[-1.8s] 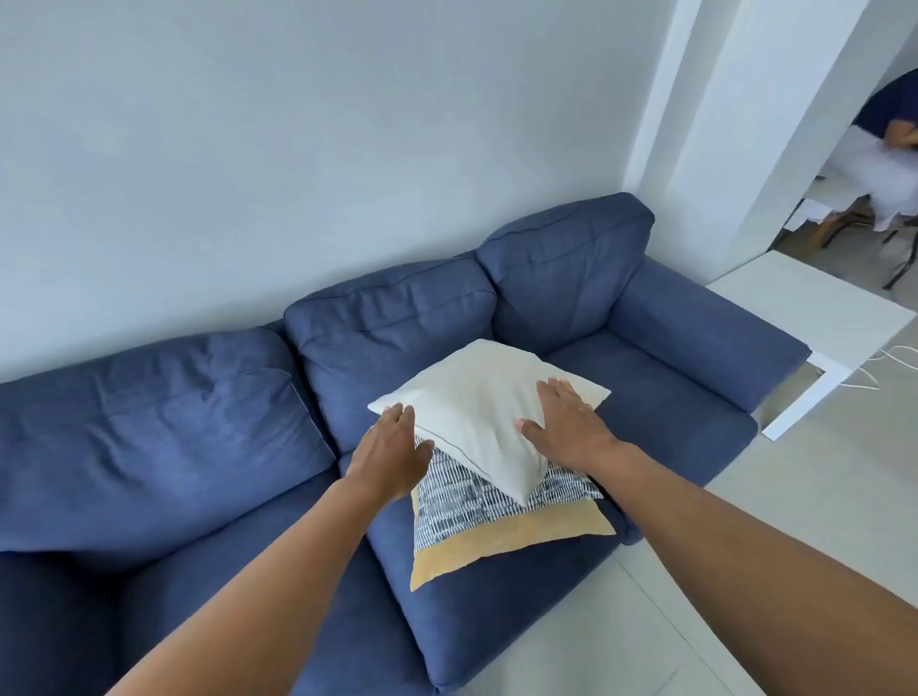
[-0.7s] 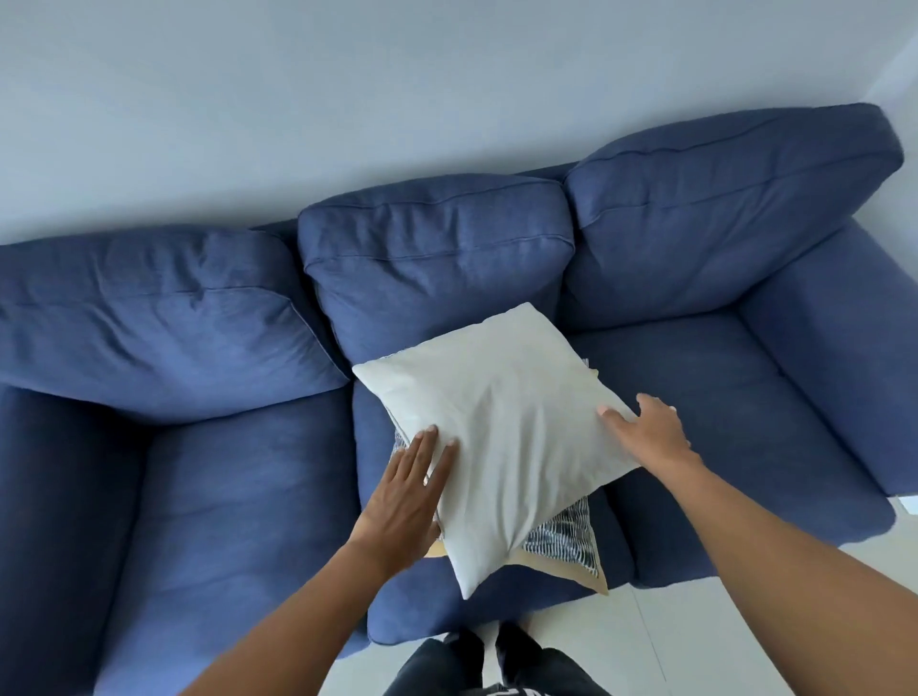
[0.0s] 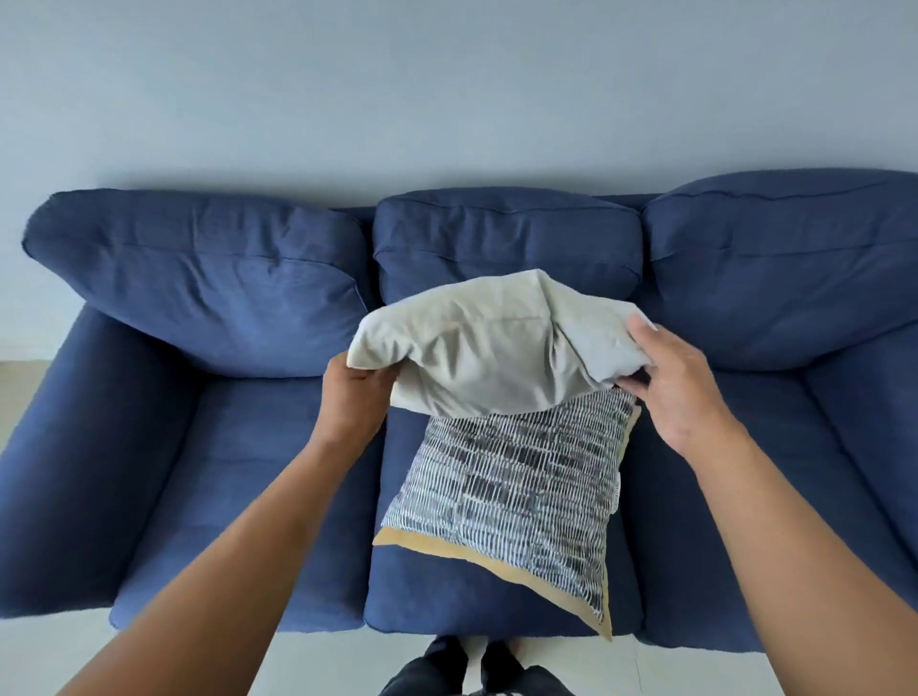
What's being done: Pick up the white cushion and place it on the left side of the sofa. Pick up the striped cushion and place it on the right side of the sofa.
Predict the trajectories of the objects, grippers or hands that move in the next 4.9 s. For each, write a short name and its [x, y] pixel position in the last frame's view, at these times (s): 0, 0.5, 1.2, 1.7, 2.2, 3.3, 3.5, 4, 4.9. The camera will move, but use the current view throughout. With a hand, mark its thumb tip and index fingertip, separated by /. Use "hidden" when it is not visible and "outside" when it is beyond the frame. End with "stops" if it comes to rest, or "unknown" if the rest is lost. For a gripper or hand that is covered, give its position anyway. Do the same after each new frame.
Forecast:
white cushion: [495, 346] [347, 353] [172, 402] [196, 384] [245, 373] [254, 371] stops
striped cushion: [509, 485] [509, 485] [509, 485] [509, 485] [509, 485] [509, 485] [509, 485] [509, 485] [511, 460]
left hand: [397, 363]/[407, 368] [175, 370]/[173, 395] outside [57, 386]/[59, 382] [152, 357]/[154, 355] [161, 386]/[170, 371] [173, 397]/[182, 376] [289, 482]/[293, 446] [436, 442]/[431, 438]
right hand: [628, 320]/[609, 321] [407, 375]/[417, 328] [190, 380]/[194, 369] [197, 360]/[204, 355] [246, 351]/[251, 351] [225, 379]/[255, 368] [244, 402]/[280, 384] [395, 505]/[433, 485] [558, 497]/[595, 491]

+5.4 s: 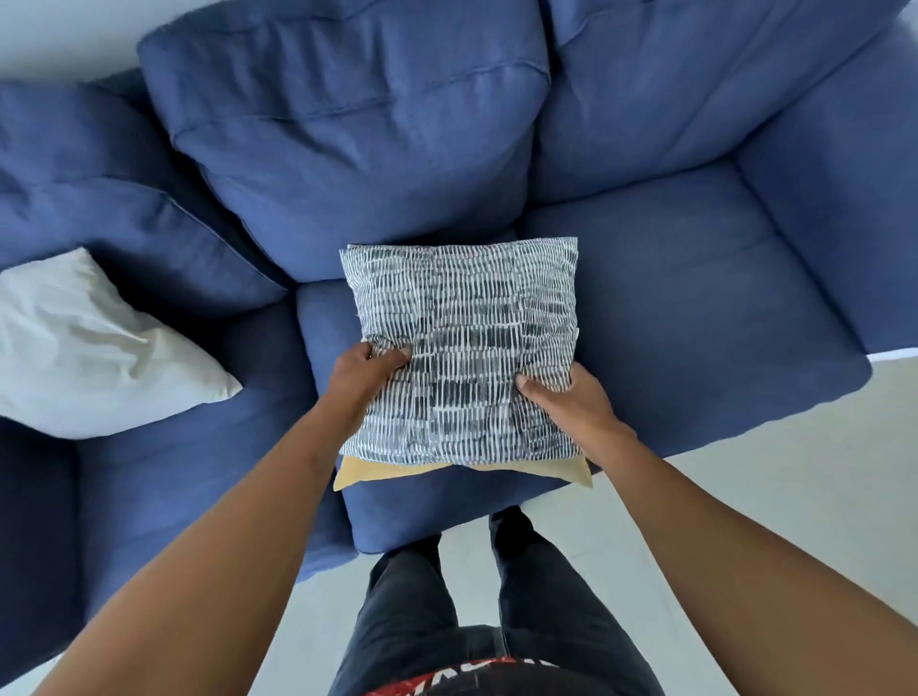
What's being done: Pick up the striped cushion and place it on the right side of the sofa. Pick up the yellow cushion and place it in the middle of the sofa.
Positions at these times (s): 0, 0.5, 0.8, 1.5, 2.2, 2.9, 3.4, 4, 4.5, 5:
striped cushion: [463, 352] [517, 325] [551, 272] [760, 242] [810, 221] [739, 133] [690, 144] [701, 147] stops
left hand: [410, 347]/[395, 358] [488, 290]/[483, 282] [559, 234]/[561, 228] [618, 225]/[623, 200] [798, 216]/[778, 189] [728, 131]/[711, 125] [695, 150]/[662, 148] [703, 208]/[661, 204] [600, 378]/[559, 371] [450, 494]/[419, 479]
right hand: [515, 375]/[541, 367] [612, 374]/[633, 298] [625, 382]/[642, 325] outside outside [864, 100]/[879, 76] [777, 126]/[785, 115] [797, 148]/[782, 131] [722, 279]/[699, 244] [588, 413]/[577, 368]

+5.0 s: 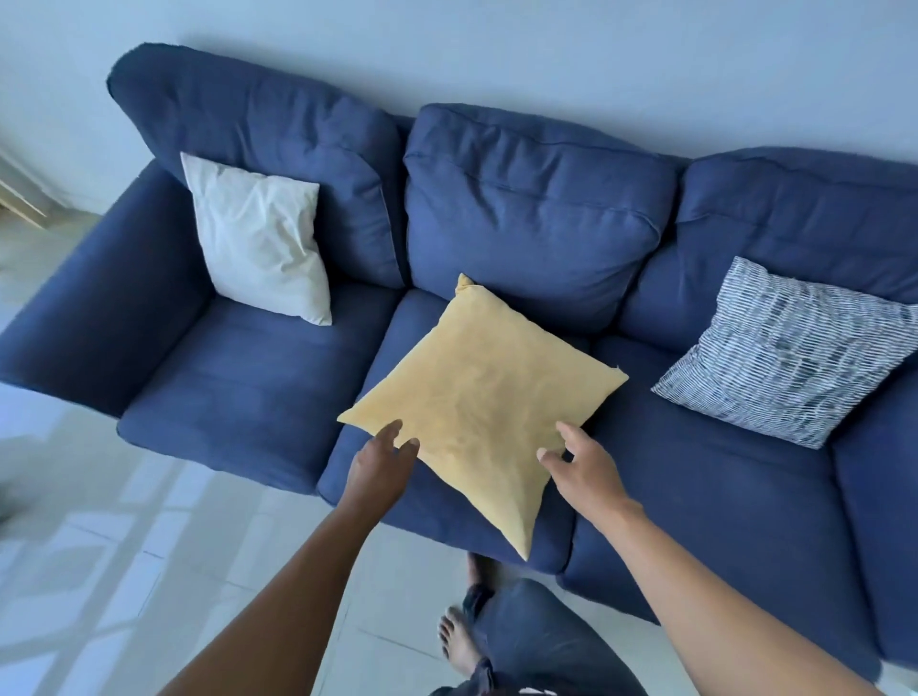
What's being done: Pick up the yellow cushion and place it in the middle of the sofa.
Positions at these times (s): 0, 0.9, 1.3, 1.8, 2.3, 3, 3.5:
yellow cushion: [485, 402] [489, 394] [492, 394] [493, 388] [499, 372] [506, 291] [503, 296]
left hand: [412, 439]/[400, 422] [397, 389]/[383, 366] [404, 402]/[393, 400] [402, 314]/[406, 332] [423, 305]/[421, 315] [448, 226]/[433, 233] [457, 227]/[436, 242]
right hand: [543, 450]/[558, 425] [500, 452]/[537, 448] [496, 449]/[520, 468] [607, 359]/[598, 378] [579, 360]/[596, 362] [572, 266]/[588, 275] [569, 267]/[588, 286]

